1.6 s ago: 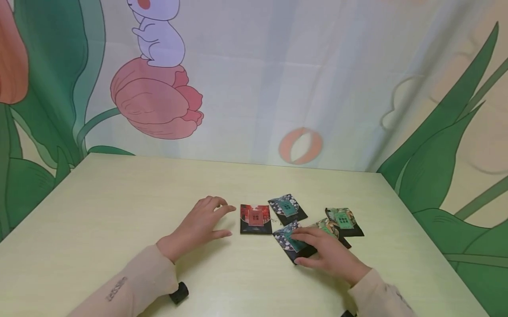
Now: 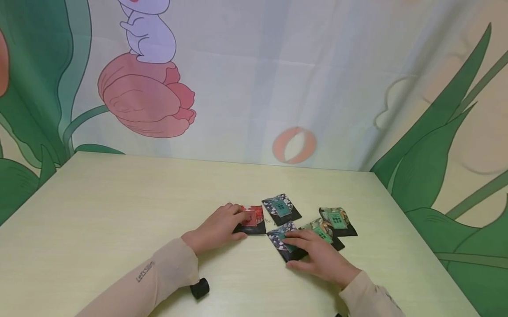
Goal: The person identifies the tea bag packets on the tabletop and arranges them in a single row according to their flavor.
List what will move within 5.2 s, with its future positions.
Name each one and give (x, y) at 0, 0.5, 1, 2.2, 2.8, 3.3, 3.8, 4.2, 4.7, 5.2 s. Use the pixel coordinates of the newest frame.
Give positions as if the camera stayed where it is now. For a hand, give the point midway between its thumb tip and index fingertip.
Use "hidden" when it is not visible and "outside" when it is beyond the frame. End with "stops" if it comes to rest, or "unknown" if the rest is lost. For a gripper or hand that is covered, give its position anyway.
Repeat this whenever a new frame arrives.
red tea bag packet: (250, 219) (249, 222) (245, 223) (226, 232) (215, 241) (208, 246) (204, 251) stops
left hand: (249, 221) (248, 222) (243, 225) (225, 233) (214, 241) (209, 247) (205, 252) (202, 254) stops

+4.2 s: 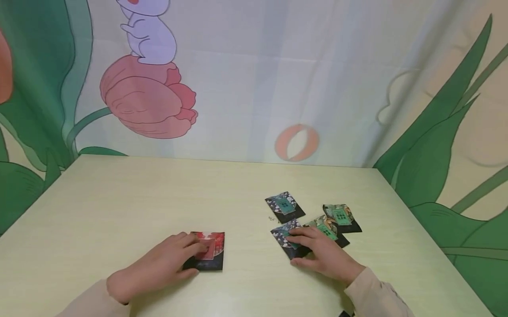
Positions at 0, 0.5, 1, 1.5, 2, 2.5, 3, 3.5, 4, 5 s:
blue floral tea bag packet: (291, 240) (290, 239) (286, 242) (282, 243) (273, 246) (267, 247) (259, 249) (252, 250) (247, 251) (242, 253)
right hand: (285, 242) (284, 242) (279, 243) (274, 243) (265, 244) (258, 244) (251, 246) (244, 248) (240, 249) (235, 250)

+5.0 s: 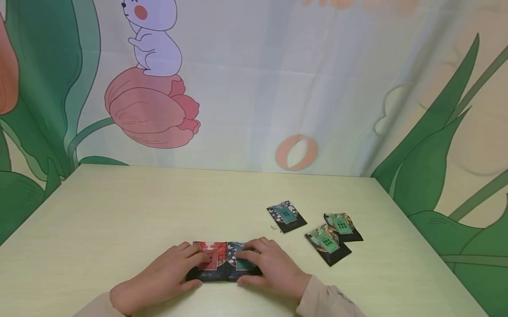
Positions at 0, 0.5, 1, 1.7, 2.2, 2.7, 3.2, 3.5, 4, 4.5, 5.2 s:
blue floral tea bag packet: (287, 217) (287, 217) (287, 217) (285, 215) (286, 216) (284, 218) (281, 221) (280, 225) (279, 231) (280, 237) (281, 242)
right hand: (238, 259) (245, 251) (259, 237) (277, 218) (279, 215) (277, 217) (273, 220) (272, 224) (271, 230) (271, 235) (272, 240)

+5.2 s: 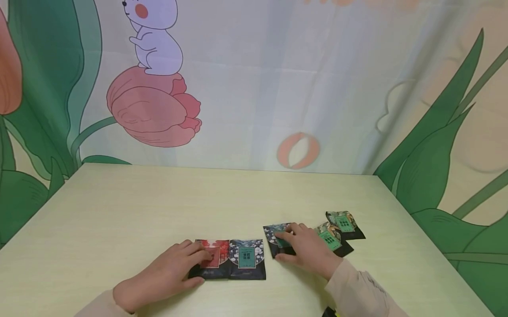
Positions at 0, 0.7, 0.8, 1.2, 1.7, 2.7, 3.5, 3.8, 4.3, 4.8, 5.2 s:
blue floral tea bag packet: (283, 240) (282, 249) (283, 251) (283, 255) stops
right hand: (273, 238) (274, 246) (274, 248) (274, 252) (273, 255) (278, 249) (298, 235) (307, 233) (316, 234) stops

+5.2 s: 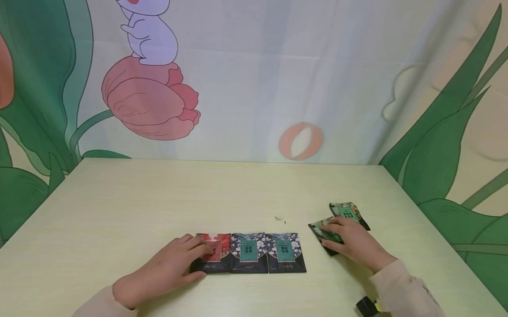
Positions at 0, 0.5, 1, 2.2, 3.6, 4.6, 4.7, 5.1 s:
green tea bag packet: (330, 236) (329, 238) (325, 241) (319, 248) (320, 252) stops
right hand: (316, 229) (315, 230) (311, 233) (306, 239) (306, 242) (315, 223) (317, 221) (324, 215)

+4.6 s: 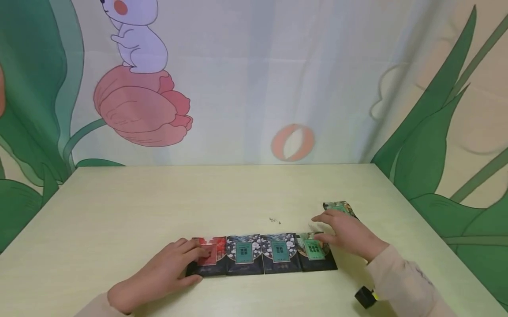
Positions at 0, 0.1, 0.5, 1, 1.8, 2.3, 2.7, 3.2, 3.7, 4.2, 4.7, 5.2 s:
green tea bag packet: (341, 210) (341, 210) (341, 210) (341, 215) (341, 215) (342, 217) (342, 220) (342, 224) (342, 227) (342, 233) (342, 237) (343, 242)
right hand: (309, 223) (311, 220) (318, 214) (323, 211) (325, 209) (325, 212) (326, 215) (326, 218) (326, 220) (326, 226) (326, 230) (327, 235)

